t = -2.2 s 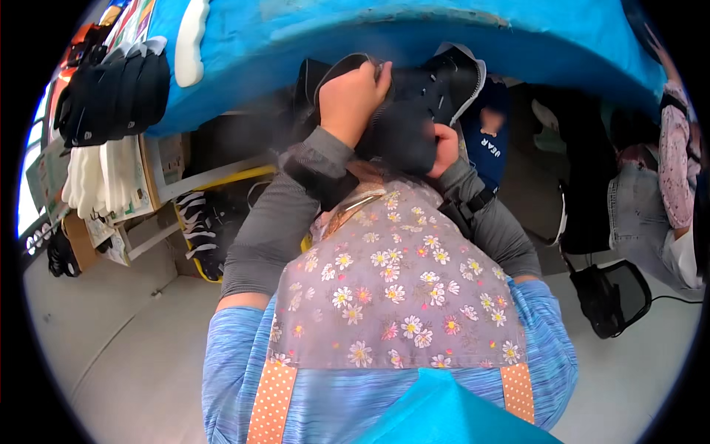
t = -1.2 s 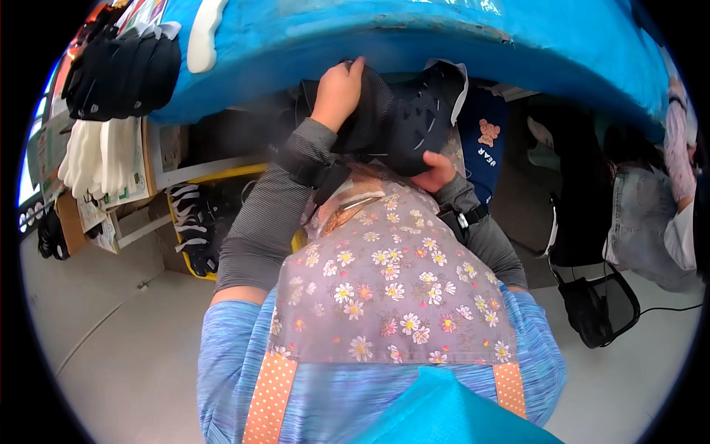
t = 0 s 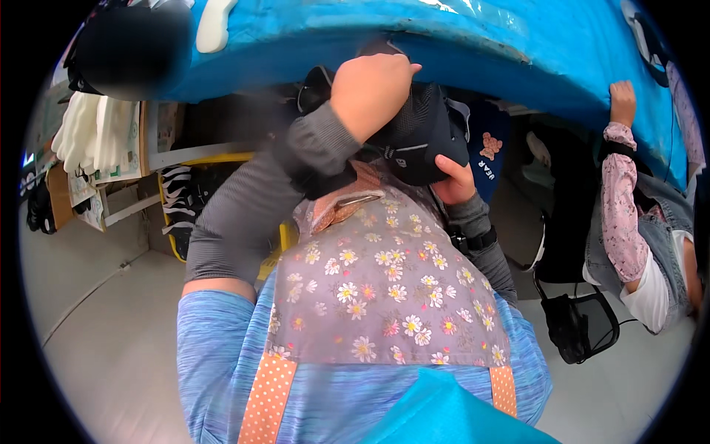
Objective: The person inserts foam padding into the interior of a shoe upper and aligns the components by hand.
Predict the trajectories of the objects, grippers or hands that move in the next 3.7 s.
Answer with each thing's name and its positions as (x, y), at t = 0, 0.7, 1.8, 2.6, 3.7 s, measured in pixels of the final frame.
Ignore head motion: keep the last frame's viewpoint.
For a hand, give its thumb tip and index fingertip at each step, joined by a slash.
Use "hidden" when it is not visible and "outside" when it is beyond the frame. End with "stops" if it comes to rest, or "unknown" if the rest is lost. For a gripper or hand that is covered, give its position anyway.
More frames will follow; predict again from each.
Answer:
black shoe upper with mesh lining: (413, 124) (408, 126) (419, 137) (410, 135) (403, 140)
left hand: (418, 71)/(389, 77) (413, 72)/(389, 80) (417, 76)/(384, 82) (417, 66)/(382, 74) (402, 79)/(386, 84)
right hand: (439, 158)/(429, 124) (434, 145)/(413, 126) (433, 155)/(418, 135) (434, 151)/(419, 140) (430, 145)/(412, 137)

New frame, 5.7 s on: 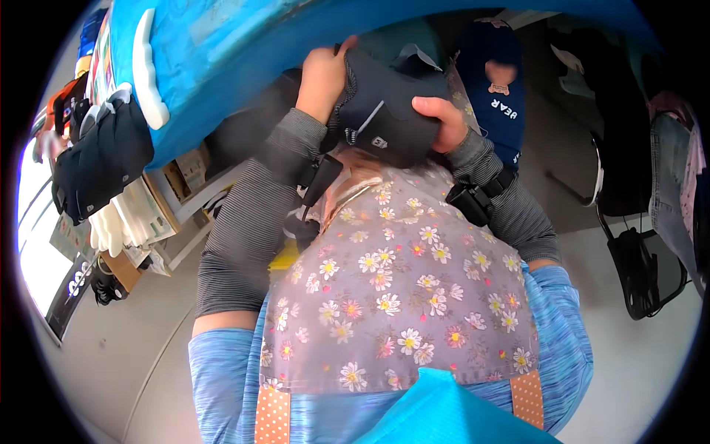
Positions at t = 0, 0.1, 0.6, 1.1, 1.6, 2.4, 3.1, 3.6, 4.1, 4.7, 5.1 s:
black shoe upper with mesh lining: (386, 104) (388, 103) (389, 98) (374, 92) (359, 111) (385, 87) (390, 91) (393, 90) (392, 89) (387, 94) (387, 92)
left hand: (361, 37)/(346, 60) (357, 35)/(345, 59) (328, 25)/(336, 49) (307, 38)/(317, 54) (281, 78)/(295, 103) (352, 29)/(338, 39) (342, 33)/(329, 48) (350, 44)/(340, 48) (340, 37)/(327, 59) (337, 48)/(332, 39) (336, 41)/(326, 63)
right hand: (416, 99)/(388, 99) (424, 94)/(388, 94) (452, 100)/(418, 93) (403, 132)/(389, 95) (419, 119)/(401, 85) (425, 105)/(405, 72) (427, 111)/(406, 76) (413, 123)/(395, 93) (418, 110)/(397, 87) (404, 120)/(385, 98) (412, 115)/(392, 91)

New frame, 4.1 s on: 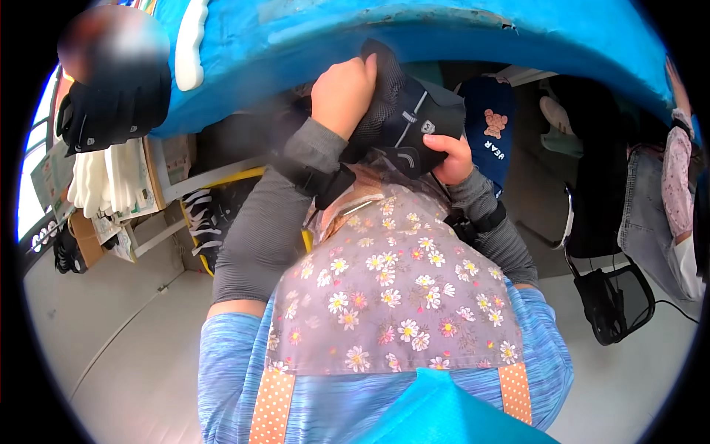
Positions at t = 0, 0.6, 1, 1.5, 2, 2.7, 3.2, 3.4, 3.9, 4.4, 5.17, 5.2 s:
black shoe upper with mesh lining: (408, 115) (401, 120) (402, 118) (404, 120) (398, 108) (380, 123) (390, 112) (405, 111) (415, 114) (407, 122) (404, 114) (404, 116)
left hand: (374, 61)/(356, 78) (364, 71)/(361, 63) (368, 64)/(352, 82) (366, 63)/(361, 79) (352, 59)/(355, 77) (306, 131)/(348, 128) (340, 95)/(338, 87) (384, 57)/(367, 64) (396, 62)/(391, 65) (395, 60)/(377, 72) (398, 54)/(380, 73) (400, 56)/(380, 75)
right hand: (429, 137)/(413, 114) (416, 142)/(401, 122) (423, 139)/(409, 117) (429, 138)/(411, 118) (406, 157)/(404, 132) (423, 150)/(421, 124) (433, 149)/(424, 115) (445, 137)/(432, 107) (440, 129)/(428, 105) (452, 120)/(424, 109) (445, 119)/(412, 112) (445, 120)/(413, 113)

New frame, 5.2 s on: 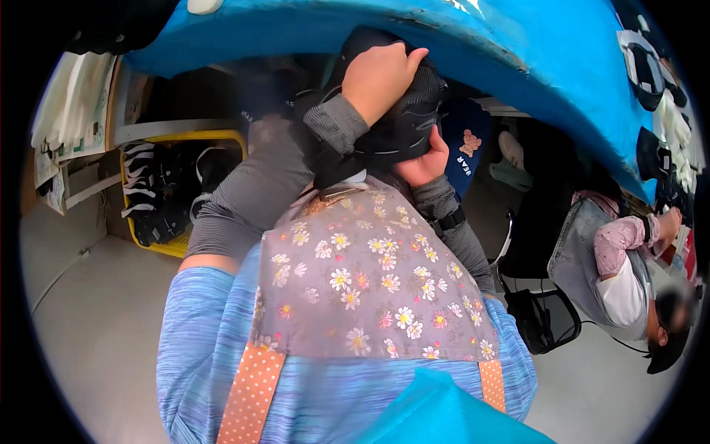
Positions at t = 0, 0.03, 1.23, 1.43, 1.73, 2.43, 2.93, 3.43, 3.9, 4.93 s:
black shoe upper with mesh lining: (399, 113) (398, 115) (390, 117) (388, 121) (389, 117) (388, 123) (389, 126) (393, 124) stops
left hand: (420, 59)/(391, 69) (420, 62)/(390, 71) (408, 69)/(382, 78) (404, 71)/(391, 74) (409, 66)/(385, 77) (408, 65)/(389, 80) (413, 69)/(391, 82) (412, 70)/(390, 79) (414, 67)/(384, 75) (407, 69)/(382, 77)
right hand: (433, 129)/(406, 114) (432, 129)/(406, 115) (420, 129)/(396, 116) (417, 131)/(391, 120) (423, 132)/(397, 118) (420, 132)/(393, 121) (427, 133)/(402, 120) (423, 133)/(396, 122) (425, 134)/(404, 119) (417, 133)/(395, 120)

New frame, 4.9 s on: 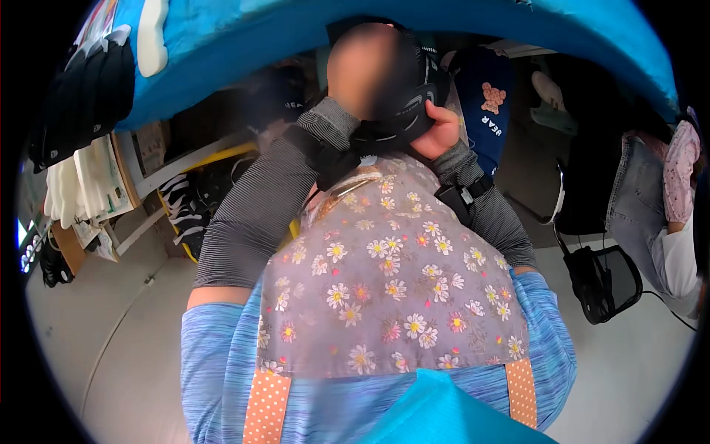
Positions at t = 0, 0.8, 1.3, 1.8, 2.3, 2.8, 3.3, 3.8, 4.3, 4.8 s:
black shoe upper with mesh lining: (402, 93) (415, 75) hidden (607, 23) (642, 155) (381, 123) (354, 141) (366, 143) (392, 150) (396, 142)
left hand: (391, 33)/(369, 49) (288, 77)/(288, 71) unknown
right hand: (428, 99)/(400, 90) (542, 158)/(471, 28) (604, 163)/(664, 109) (547, 188)/(622, 135) (467, 189)/(447, 115) (333, 124)/(311, 83) (310, 167)/(276, 120) (343, 165)/(300, 114) (394, 160)/(356, 102) (443, 205)/(403, 147)

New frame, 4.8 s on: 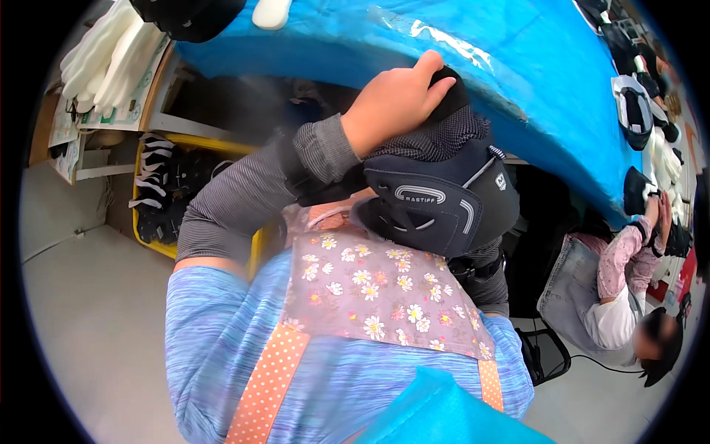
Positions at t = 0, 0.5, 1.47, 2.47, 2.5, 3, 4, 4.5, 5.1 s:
black shoe upper with mesh lining: (437, 175) (443, 153) (531, 134) (528, 148) (529, 149) (497, 154) (481, 159) (468, 172) (462, 179)
left hand: (449, 87)/(433, 70) (432, 54)/(427, 30) (484, 206)/(490, 126) (455, 236)/(464, 182) (458, 238)/(466, 184) (420, 193)/(439, 170) (452, 111)/(472, 96) (461, 95)/(458, 85) (442, 106)/(444, 98)
right hand: (455, 224)/(438, 180) (455, 157)/(432, 124) (473, 137)/(447, 111) (478, 135)/(453, 108) (478, 135)/(453, 109) (487, 125)/(463, 99) (465, 148)/(444, 123) (456, 150)/(436, 126) (452, 158)/(432, 135)

